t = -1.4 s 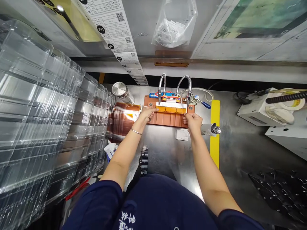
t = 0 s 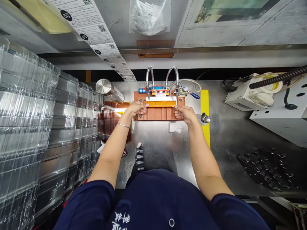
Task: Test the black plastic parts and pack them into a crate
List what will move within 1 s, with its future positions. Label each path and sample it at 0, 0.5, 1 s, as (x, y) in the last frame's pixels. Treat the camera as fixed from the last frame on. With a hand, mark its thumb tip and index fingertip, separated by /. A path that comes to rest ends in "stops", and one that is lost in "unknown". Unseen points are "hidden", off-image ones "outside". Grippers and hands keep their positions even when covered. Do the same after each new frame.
black plastic part: (140, 158) (140, 156) (160, 113)
left hand: (150, 106)/(145, 107) (139, 123)/(138, 123) (155, 124)/(155, 119)
right hand: (174, 106)/(176, 109) (135, 167)/(142, 150) (161, 122)/(157, 116)

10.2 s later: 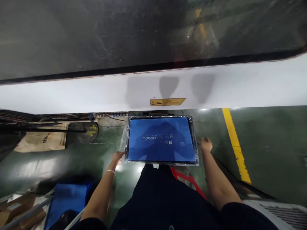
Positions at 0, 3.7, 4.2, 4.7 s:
right hand: (199, 138)/(201, 138) (170, 157)/(169, 157) (194, 158)/(196, 138) (160, 142)/(162, 146)

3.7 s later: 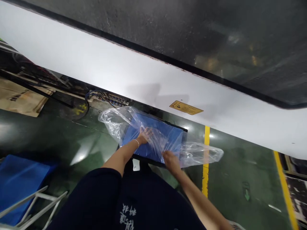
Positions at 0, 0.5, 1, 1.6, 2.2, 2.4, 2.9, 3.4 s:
left hand: (151, 139)/(154, 134) (104, 148)/(105, 140) (153, 135)/(150, 138) (169, 132)/(165, 136) (165, 132)/(166, 131) (157, 132)/(158, 133) (155, 141)/(157, 136) (159, 127)/(158, 133)
right hand: (165, 156)/(162, 156) (183, 162)/(189, 147) (165, 139)/(162, 144) (171, 129)/(162, 128) unknown

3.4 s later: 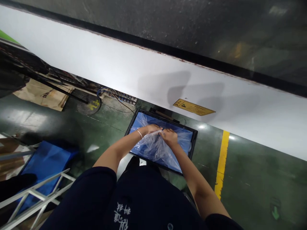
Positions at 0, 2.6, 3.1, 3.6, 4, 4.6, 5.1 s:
clear plastic crate liner: (158, 142) hidden (184, 172) hidden hidden hidden hidden

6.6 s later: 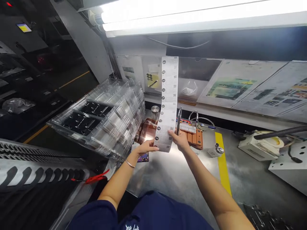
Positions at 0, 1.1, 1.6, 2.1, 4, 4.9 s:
white pen-shaped tool: hidden (180, 55) (175, 55) (167, 60) (182, 48) (150, 147)
long white label strip: (168, 105) (156, 115) (154, 110) (153, 111) (162, 108) (155, 99)
left hand: (160, 149)/(162, 145) (137, 149)/(144, 149) (143, 148)/(148, 150) (147, 149)/(150, 149) (158, 142)/(163, 141) (144, 148)/(144, 150)
right hand: (168, 131)/(167, 132) (174, 60)/(181, 52) (170, 61)/(174, 55) (164, 64)/(172, 62) (174, 58)/(177, 55) (154, 150)/(157, 151)

